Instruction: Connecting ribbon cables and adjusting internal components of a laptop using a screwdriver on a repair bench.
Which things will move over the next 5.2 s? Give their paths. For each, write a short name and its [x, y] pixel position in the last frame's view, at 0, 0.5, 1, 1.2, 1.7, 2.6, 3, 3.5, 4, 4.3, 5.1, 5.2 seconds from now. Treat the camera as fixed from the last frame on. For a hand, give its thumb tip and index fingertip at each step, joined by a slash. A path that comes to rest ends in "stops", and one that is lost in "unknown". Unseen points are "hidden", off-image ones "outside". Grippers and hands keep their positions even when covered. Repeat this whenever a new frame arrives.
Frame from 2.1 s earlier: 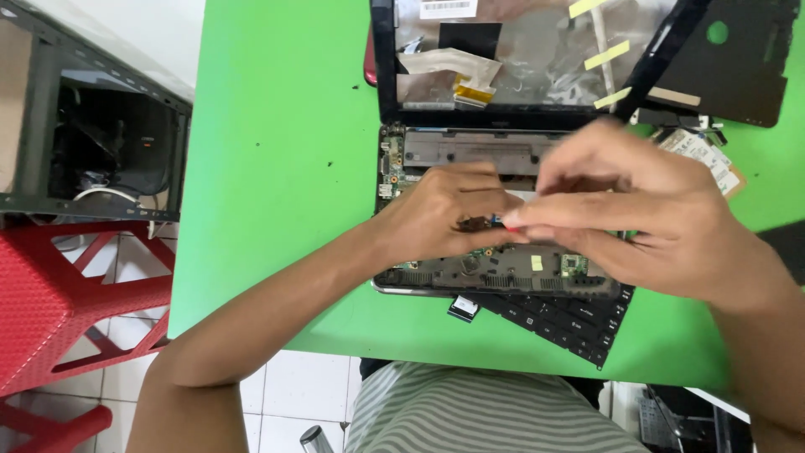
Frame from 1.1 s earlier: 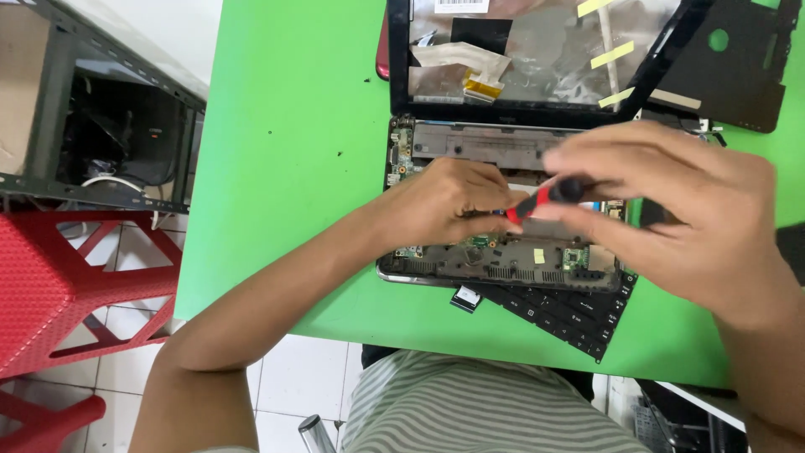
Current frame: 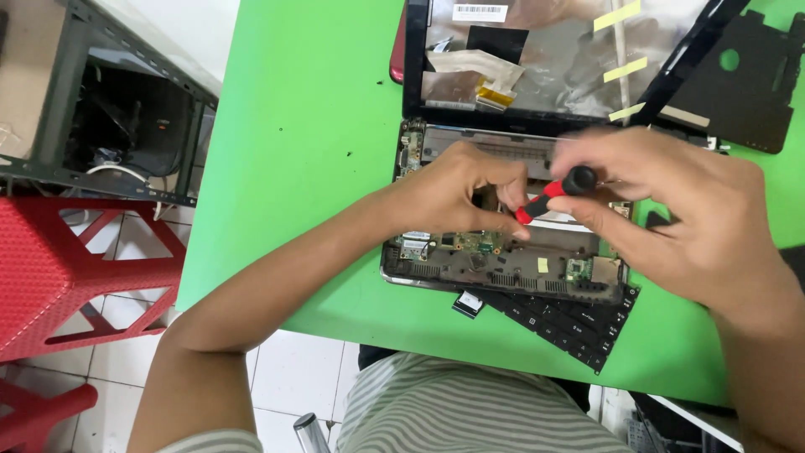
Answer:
red and black screwdriver: [548, 196] [550, 210] [529, 215] [539, 210] [542, 194] [557, 193] [641, 157] [638, 158] [644, 156] [645, 155] [566, 189] [563, 189]
left hand: [526, 244]/[515, 215] [516, 237]/[535, 224] [528, 241]/[526, 216] [530, 243]/[531, 211] [523, 242]/[523, 220] [521, 241]/[531, 207] [497, 230]/[498, 221] [487, 214]/[490, 228] [500, 218]/[498, 224] [506, 215]/[493, 229] [498, 184]/[506, 183] [503, 202]/[522, 187]
right hand: [555, 206]/[558, 167] [591, 203]/[557, 205] [593, 206]/[547, 210] [607, 199]/[542, 221] [546, 182]/[558, 164] [560, 175]/[576, 152] [681, 134]/[691, 98] [673, 125]/[682, 99] [682, 117]/[696, 95] [681, 117]/[694, 93] [581, 162]/[595, 138] [572, 166]/[586, 147]

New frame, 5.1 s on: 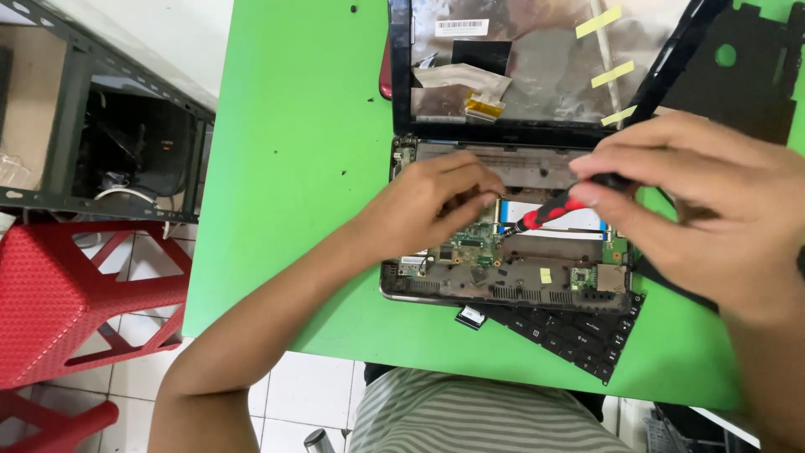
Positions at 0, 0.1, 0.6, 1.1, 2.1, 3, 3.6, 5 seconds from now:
red and black screwdriver: [558, 206] [555, 208] [553, 209] [548, 209] [536, 209] [561, 189] [621, 159] [620, 148]
left hand: [492, 200]/[500, 198] [498, 218]/[517, 202] [515, 235]/[519, 225] [512, 237]/[515, 230] [512, 248]/[515, 226] [510, 234]/[518, 214] [504, 226]/[518, 211] [356, 121]/[359, 117]
right hand: [572, 179]/[584, 155] [563, 185]/[575, 165] [559, 184]/[575, 161] [555, 181]/[565, 166] [547, 209]/[548, 161] [567, 171]/[568, 134] [669, 109]/[679, 88] [645, 106]/[666, 73]

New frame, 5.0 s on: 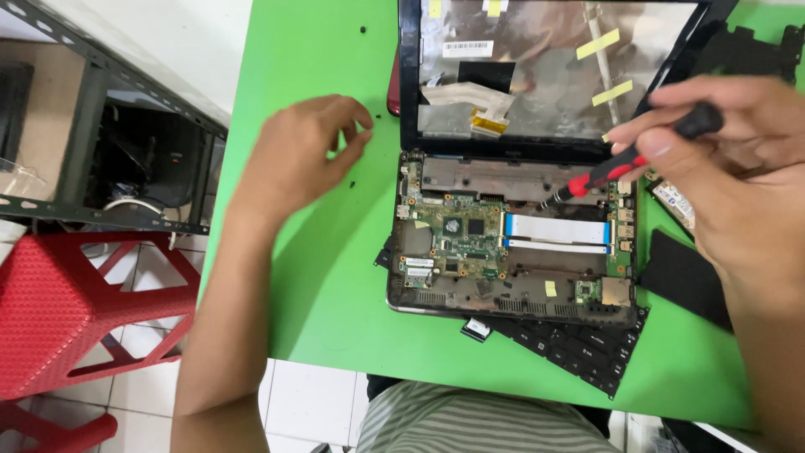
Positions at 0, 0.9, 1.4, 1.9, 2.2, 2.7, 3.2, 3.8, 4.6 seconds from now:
red and black screwdriver: [619, 165] [548, 160] [517, 188] [531, 188] [541, 170] [532, 181] [555, 159] [601, 125] [568, 135]
left hand: [364, 138]/[367, 133] [415, 149]/[398, 113] [439, 197]/[432, 196] [437, 199]/[434, 194] [431, 180]/[430, 179] [412, 161]/[403, 163] [416, 174]/[404, 181] [411, 190]/[414, 188] [422, 195]/[411, 189]
right hand: [642, 126]/[661, 95] [553, 135]/[565, 118] [518, 167]/[526, 150] [542, 165]/[549, 148] [551, 152]/[560, 132] [529, 196]/[534, 145] [547, 187]/[548, 99] [591, 136]/[616, 65] [563, 151]/[572, 80]

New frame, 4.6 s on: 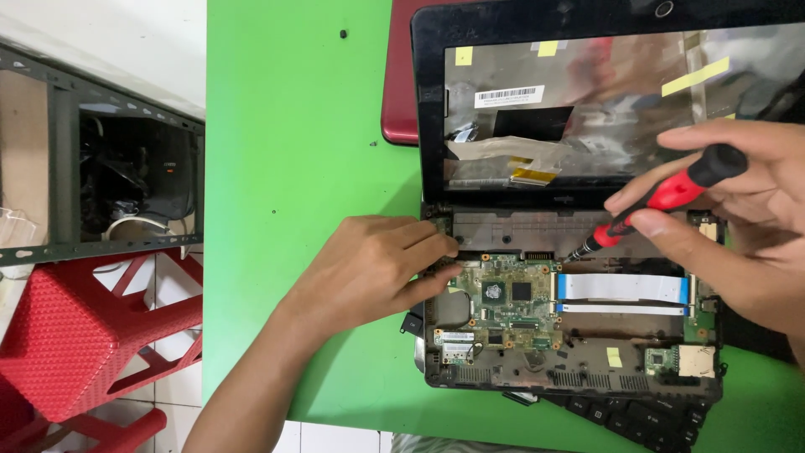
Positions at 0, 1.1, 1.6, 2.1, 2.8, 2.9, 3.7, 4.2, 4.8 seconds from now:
red and black screwdriver: [654, 204] [596, 224] [598, 218] [594, 220] [618, 325] [617, 347] [528, 376] [501, 412] [474, 442]
left hand: [460, 267]/[445, 258] [438, 224]/[432, 222] [462, 296]/[477, 266] [457, 271]/[469, 270] [466, 288]/[468, 270] [468, 290]/[468, 271] [468, 295]/[468, 265] [465, 292]/[464, 266] [469, 306]/[473, 286]
right hand: [643, 220]/[664, 134] [600, 233]/[618, 199] [603, 232]/[621, 193] [597, 226]/[612, 192] [611, 346]/[614, 308] [609, 366]/[617, 320] [529, 392]/[511, 351] [491, 428]/[484, 397] [465, 448]/[454, 428]

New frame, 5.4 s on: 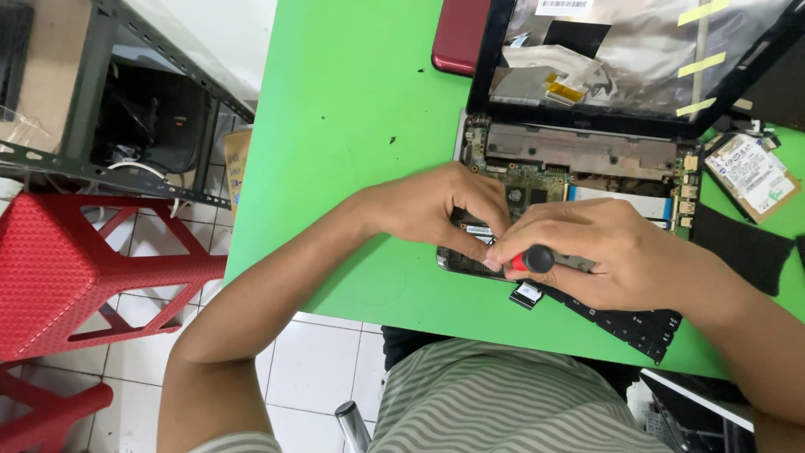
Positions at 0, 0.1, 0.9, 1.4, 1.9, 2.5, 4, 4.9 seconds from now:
red and black screwdriver: [522, 260] [521, 268] [521, 256] [511, 258] [520, 259] [528, 260] [517, 243] [531, 229]
left hand: [494, 267]/[507, 258] [495, 269]/[505, 257] [498, 275]/[526, 247] [519, 278]/[500, 246] [496, 259]/[517, 248] [506, 278]/[508, 246] [498, 266]/[516, 254] [504, 258]/[530, 250]
right hand: [517, 275]/[494, 261] [523, 272]/[494, 267] [533, 276]/[502, 233] [522, 268]/[497, 236] [549, 266]/[499, 242] [545, 266]/[506, 256] [536, 247]/[503, 234] [536, 238]/[532, 198]

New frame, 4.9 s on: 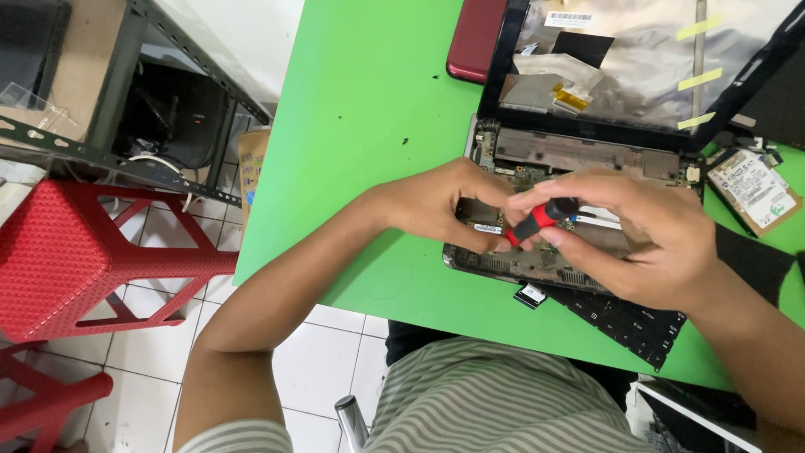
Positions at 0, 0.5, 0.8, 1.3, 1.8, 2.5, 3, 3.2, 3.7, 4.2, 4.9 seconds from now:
red and black screwdriver: [535, 221] [569, 199] [609, 163] [606, 150] [590, 151] [586, 153] [586, 153] [582, 156] [554, 207] [526, 212] [527, 214]
tiny black screw: hidden hidden [519, 218] [423, 166] [421, 163] stops
left hand: [508, 253]/[533, 246] [506, 252]/[538, 226] [511, 233]/[531, 226] [422, 168]/[411, 162] [415, 140]/[408, 143] [393, 135]/[414, 144] [426, 171]/[425, 146] [417, 154]/[420, 148] [505, 236]/[519, 206] [501, 248]/[503, 232] [503, 250]/[499, 236]
right hand: [539, 231]/[536, 191] [579, 205]/[596, 153] [640, 158]/[681, 100] [638, 137]/[678, 90] [610, 139]/[641, 94] [605, 139]/[635, 96] [602, 139]/[632, 97] [600, 143]/[629, 99] [564, 212]/[570, 168] [537, 214]/[537, 178] [537, 221]/[533, 182]

